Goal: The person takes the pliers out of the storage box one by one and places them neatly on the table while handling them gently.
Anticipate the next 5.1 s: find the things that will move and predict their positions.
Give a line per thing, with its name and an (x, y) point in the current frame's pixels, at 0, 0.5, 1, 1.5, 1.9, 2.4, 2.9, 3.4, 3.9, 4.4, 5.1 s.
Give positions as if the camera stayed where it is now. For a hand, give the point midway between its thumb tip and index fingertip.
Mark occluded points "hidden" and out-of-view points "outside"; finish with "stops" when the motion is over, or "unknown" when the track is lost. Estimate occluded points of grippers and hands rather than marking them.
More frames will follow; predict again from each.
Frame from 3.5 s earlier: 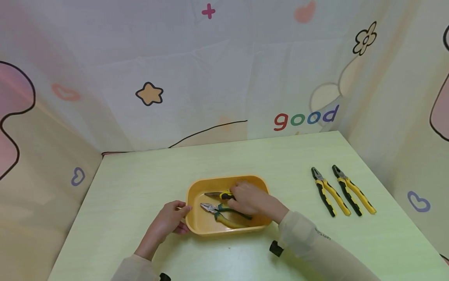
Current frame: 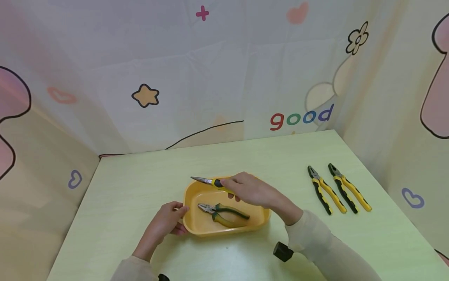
yellow and black needle-nose pliers: (221, 184) (224, 179) (225, 175) (227, 170) (228, 168) (227, 168) (226, 169) (222, 173) (221, 176) (222, 176) (226, 175)
right hand: (228, 187) (230, 182) (231, 178) (232, 173) (235, 173) (233, 173) (229, 173) (226, 175) (226, 176) (226, 177) (231, 175)

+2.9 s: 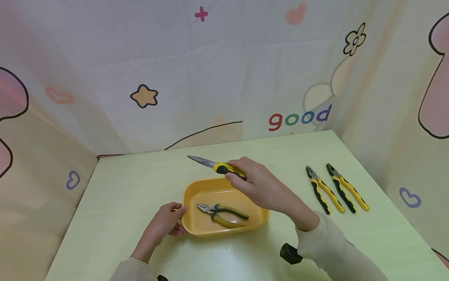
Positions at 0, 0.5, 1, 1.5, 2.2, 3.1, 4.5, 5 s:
yellow and black needle-nose pliers: (224, 169) (221, 173) (220, 176) (221, 176) (225, 175) (235, 171) (246, 167) (252, 165)
right hand: (228, 173) (225, 175) (225, 176) (225, 177) (230, 175) (237, 173) (248, 168) (254, 167)

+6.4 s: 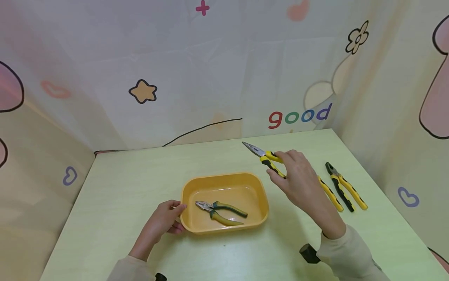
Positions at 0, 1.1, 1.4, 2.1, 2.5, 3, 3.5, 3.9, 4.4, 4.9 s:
yellow and black needle-nose pliers: (271, 160) (295, 159) (301, 157) (313, 155) (317, 155) (319, 156) (319, 159) (318, 161) (314, 165) (313, 169)
right hand: (271, 161) (292, 160) (298, 159) (309, 157) (313, 156) (315, 158) (315, 159) (314, 162) (310, 164) (309, 167)

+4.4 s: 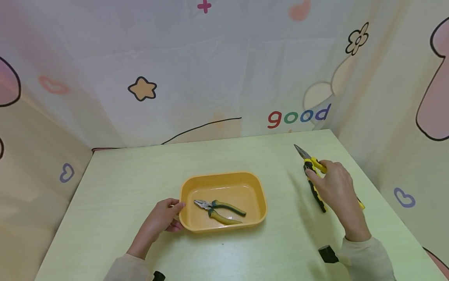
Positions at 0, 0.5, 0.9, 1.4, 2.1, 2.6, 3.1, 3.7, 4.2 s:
yellow and black needle-nose pliers: (314, 165) (312, 169) (312, 171) (311, 174) (309, 178) (308, 179) (306, 182) (301, 182) (298, 182)
right hand: (309, 164) (308, 167) (308, 169) (308, 172) (305, 177) (304, 180) (303, 182) (299, 180) (295, 180)

